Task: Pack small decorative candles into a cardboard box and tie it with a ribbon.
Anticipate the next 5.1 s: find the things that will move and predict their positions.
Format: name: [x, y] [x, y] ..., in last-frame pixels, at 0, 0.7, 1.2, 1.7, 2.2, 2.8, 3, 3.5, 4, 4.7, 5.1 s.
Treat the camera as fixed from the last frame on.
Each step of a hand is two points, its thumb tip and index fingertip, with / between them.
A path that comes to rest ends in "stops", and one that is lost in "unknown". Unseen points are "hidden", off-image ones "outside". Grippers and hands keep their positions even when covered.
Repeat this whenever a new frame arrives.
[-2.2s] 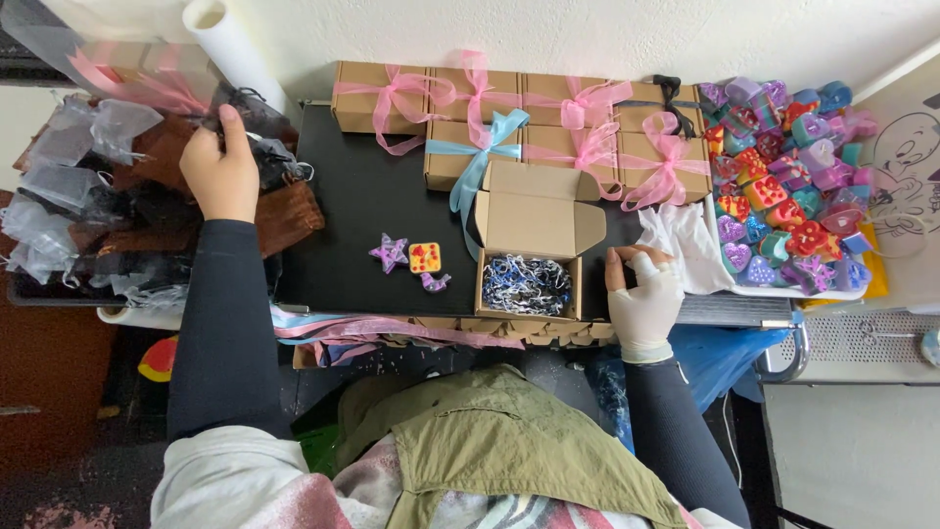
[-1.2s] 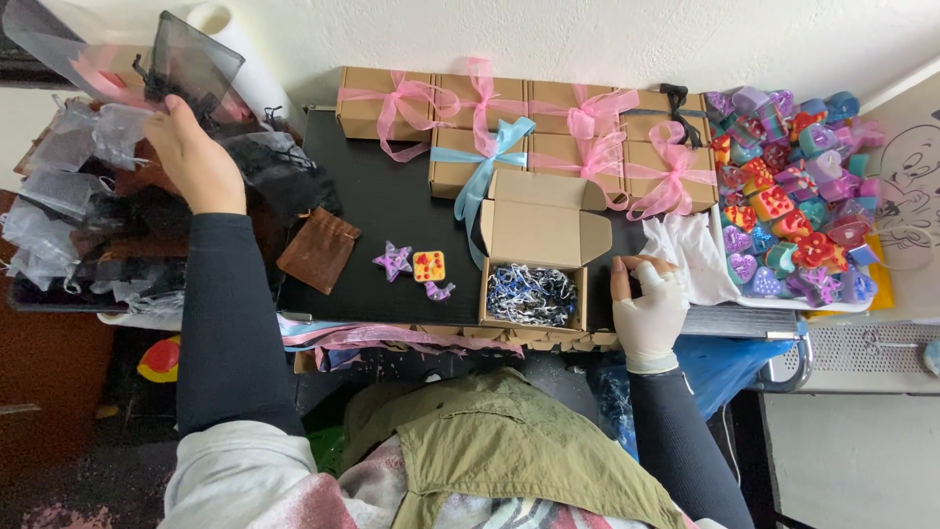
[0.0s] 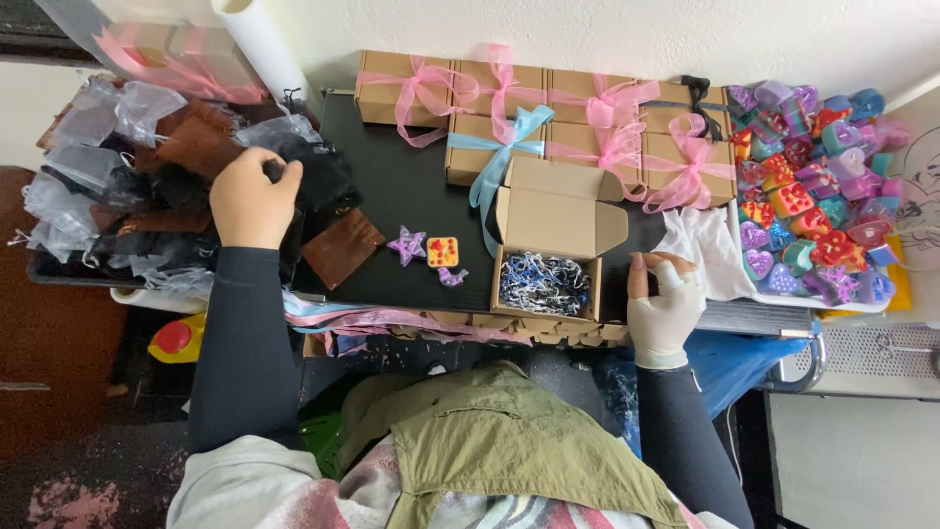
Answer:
black organza pouch: hidden hidden hidden hidden hidden [519, 337] [506, 340] [535, 384] [561, 413] [477, 366] [414, 324]
brown organza pouch: [342, 247] [342, 247] [353, 221] [298, 158] [316, 173] stops
left hand: [301, 171]/[283, 174] [262, 210]/[232, 196] [352, 233]/[313, 171] [289, 201]/[267, 187] [281, 176]/[250, 151] [520, 301]/[512, 265] [497, 290]/[496, 266] [531, 342]/[532, 318] [509, 357]/[501, 355] [486, 397]/[489, 358] [419, 343]/[404, 327]
right hand: [637, 255]/[642, 259] [633, 256]/[639, 260] [631, 259]/[635, 260] [631, 258]/[635, 259] [653, 263]/[651, 266] [519, 354]/[535, 288] [544, 326]/[554, 295] [554, 352]/[555, 328] [588, 378]/[583, 372] [483, 394]/[477, 364] [452, 299]/[464, 264]

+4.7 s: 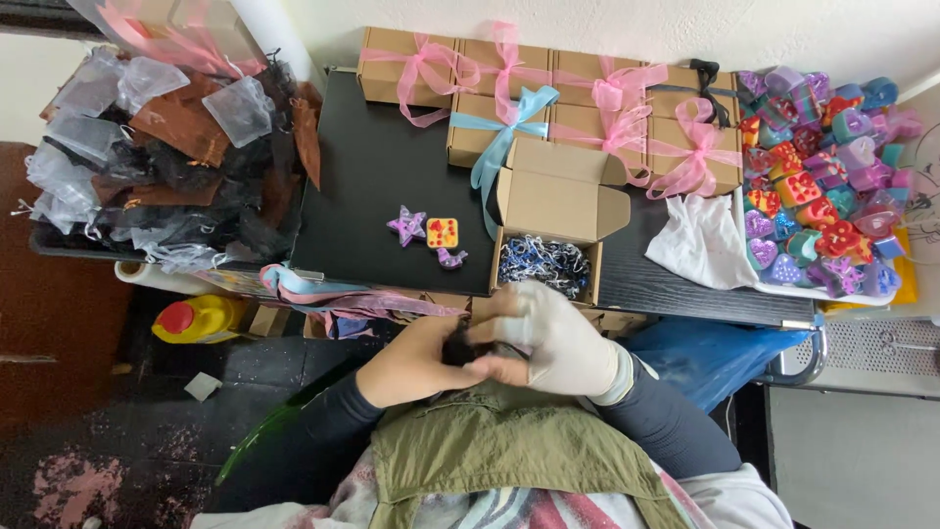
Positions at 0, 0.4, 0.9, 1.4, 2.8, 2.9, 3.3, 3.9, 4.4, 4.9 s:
small purple moon candle: [451, 259] [451, 259] [454, 271] [492, 329] [516, 333] [508, 320] [525, 318] [568, 290] [582, 295] [623, 257]
black organza pouch: [473, 348] [409, 305] [420, 305] [491, 328] [526, 328] [517, 320] [527, 311] [562, 286] [574, 292] [616, 257]
black organza pouch: hidden hidden [351, 178] [351, 178] [351, 178] [351, 178] [351, 178] [351, 178] [270, 154] hidden
left hand: [481, 380]/[485, 341] [416, 325]/[400, 308] [421, 317]/[414, 283] [500, 358]/[500, 323] [518, 344]/[533, 341] [516, 333]/[514, 330] [540, 347]/[518, 307] [480, 279]/[455, 251] [317, 176]/[300, 165] [317, 154]/[299, 141]
right hand: [478, 377]/[472, 346] [450, 281]/[462, 246] [473, 282]/[476, 261] [524, 340]/[510, 319] [566, 327]/[569, 308] [571, 325]/[580, 314] [535, 349]/[546, 297] [566, 303]/[565, 275] [593, 301]/[592, 279] [631, 259]/[630, 230]

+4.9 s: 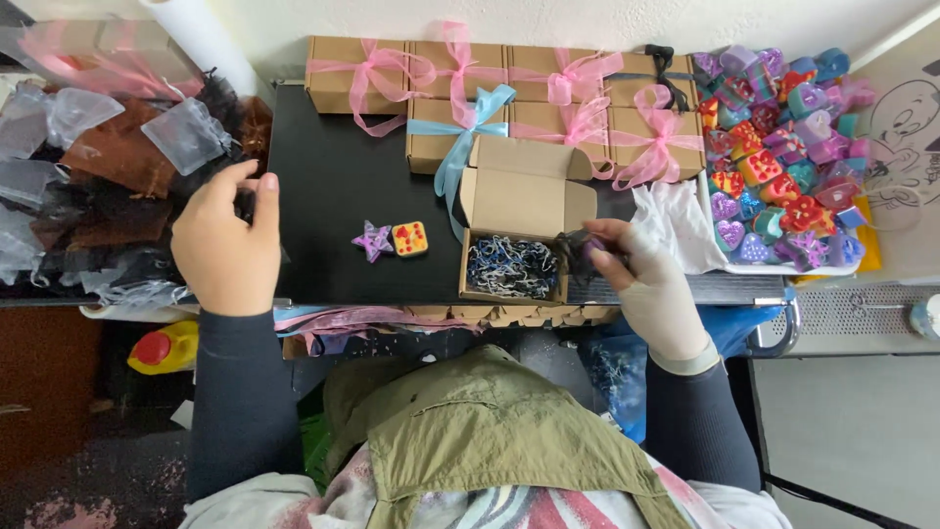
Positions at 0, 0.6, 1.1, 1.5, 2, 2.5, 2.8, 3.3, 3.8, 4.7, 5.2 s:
small purple moon candle: [592, 250] hidden hidden hidden [530, 286] stops
yellow square candle with red hearts: [410, 238] [410, 238] [410, 238] [410, 238] [410, 238] [430, 243] [513, 320] [529, 371] [514, 361] [549, 384] [533, 363]
black organza pouch: [583, 251] [539, 277] [536, 274] [534, 280] stops
black organza pouch: hidden hidden hidden hidden hidden hidden hidden [454, 328] [471, 315] [478, 314] [487, 341]
left hand: [270, 177]/[251, 165] [491, 312]/[496, 290] [477, 311]/[492, 293] [477, 310]/[490, 289] [392, 256]/[367, 214] [434, 270]/[416, 230] [505, 351]/[504, 295] [460, 280]/[477, 255] [444, 290]/[464, 238] [494, 324]/[465, 307] [501, 361]/[489, 339]
right hand: [599, 251]/[596, 222] [545, 279]/[539, 252] [530, 291]/[536, 285] [530, 285]/[548, 278] [538, 296]/[544, 270] [569, 280]/[579, 277] [512, 360]/[504, 267] [538, 416]/[523, 350] [513, 409]/[495, 342] [549, 430]/[536, 362] [528, 416]/[513, 343]

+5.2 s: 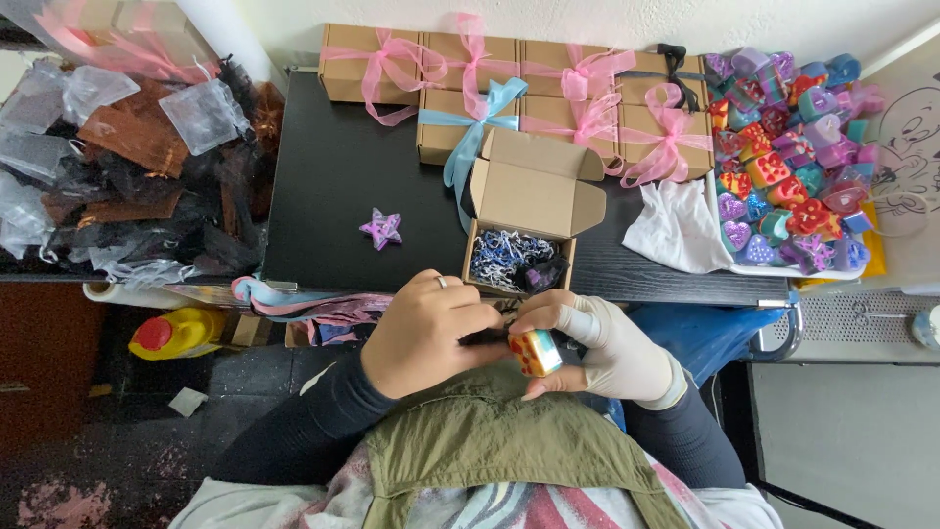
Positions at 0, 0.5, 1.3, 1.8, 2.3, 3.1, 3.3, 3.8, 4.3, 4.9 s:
yellow square candle with red hearts: [535, 351] [552, 381] [573, 330] [528, 322] [501, 322] [502, 349] [495, 342] [476, 333] [499, 314] [537, 245]
black organza pouch: [489, 326] [499, 351] [507, 321] [505, 321] [494, 320] [514, 344] [504, 332] [487, 331] [511, 313] [547, 238]
left hand: [503, 347]/[491, 324] [491, 425]/[520, 323] [513, 350]/[515, 299] [514, 343]/[503, 295] [522, 348]/[505, 291] [502, 313]/[516, 329] [504, 293]/[506, 289] [467, 267]/[497, 266] [479, 261]/[496, 253] [507, 293]/[499, 288]
right hand: [529, 402]/[515, 328] [561, 437]/[535, 368] [568, 374]/[578, 303] [521, 373]/[531, 294] [498, 361]/[513, 330] [540, 354]/[559, 337] [529, 343]/[541, 321] [531, 360]/[558, 339] [494, 355]/[498, 287] [543, 239]/[551, 204]

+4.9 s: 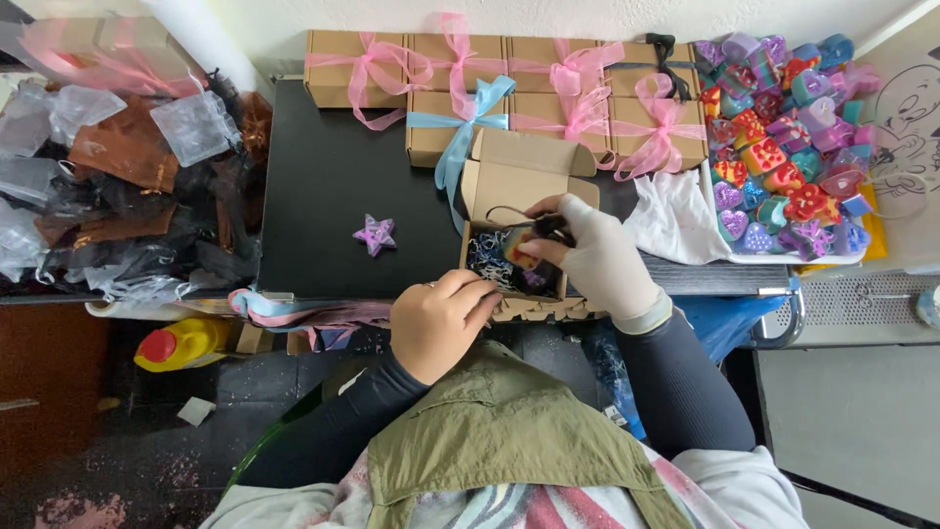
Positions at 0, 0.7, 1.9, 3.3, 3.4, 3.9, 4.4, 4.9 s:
yellow square candle with red hearts: [524, 248] [516, 268] [521, 257] [508, 255] stops
purple star candle: [376, 234] [376, 234] [376, 234] [491, 300] [493, 305] [527, 351] [490, 352] [476, 364]
black organza pouch: [535, 241] [522, 262] [527, 254] [515, 252] stops
black organza pouch: hidden hidden hidden hidden hidden [450, 322] [436, 283] [424, 279]
left hand: [496, 297]/[488, 293] [482, 300]/[486, 295] [512, 272]/[519, 245] [495, 339]/[471, 283] [495, 342]/[472, 281] [438, 320]/[449, 231] [447, 274]/[425, 229] [407, 251]/[416, 275]
right hand: [530, 242]/[537, 206] [509, 262]/[522, 245] [520, 318]/[518, 304] [493, 340]/[511, 281] [495, 340]/[508, 285] [548, 377]/[526, 331] [507, 371]/[489, 331] [492, 393]/[476, 346]

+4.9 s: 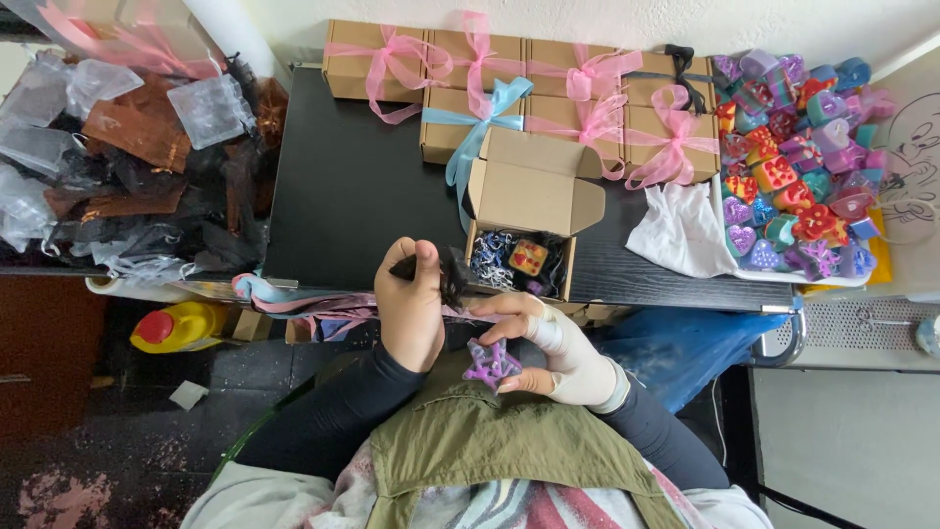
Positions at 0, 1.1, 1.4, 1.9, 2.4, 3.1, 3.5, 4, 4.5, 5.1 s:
purple star candle: [491, 363] [503, 325] [530, 333] [513, 349] [553, 313] [512, 322] [508, 319] [504, 312] [499, 307] [508, 349]
black organza pouch: [439, 275] [474, 294] [481, 305] [496, 308] [498, 321] [498, 323] [500, 326] [497, 319] [493, 321] [514, 343]
left hand: [424, 246]/[430, 270] [445, 265]/[452, 277] [391, 259]/[406, 247] [483, 327]/[492, 279] [504, 335]/[493, 294] [516, 350]/[498, 293] [527, 356]/[511, 293] [528, 354]/[513, 289] [522, 366]/[524, 272] [492, 318]/[509, 325]
right hand: [503, 393]/[489, 345] [514, 350]/[498, 301] [536, 364]/[524, 310] [520, 388]/[507, 330] [558, 354]/[564, 297] [518, 356]/[514, 299] [511, 371]/[506, 282] [506, 342]/[518, 323] [509, 346]/[524, 330] [541, 346]/[557, 330]

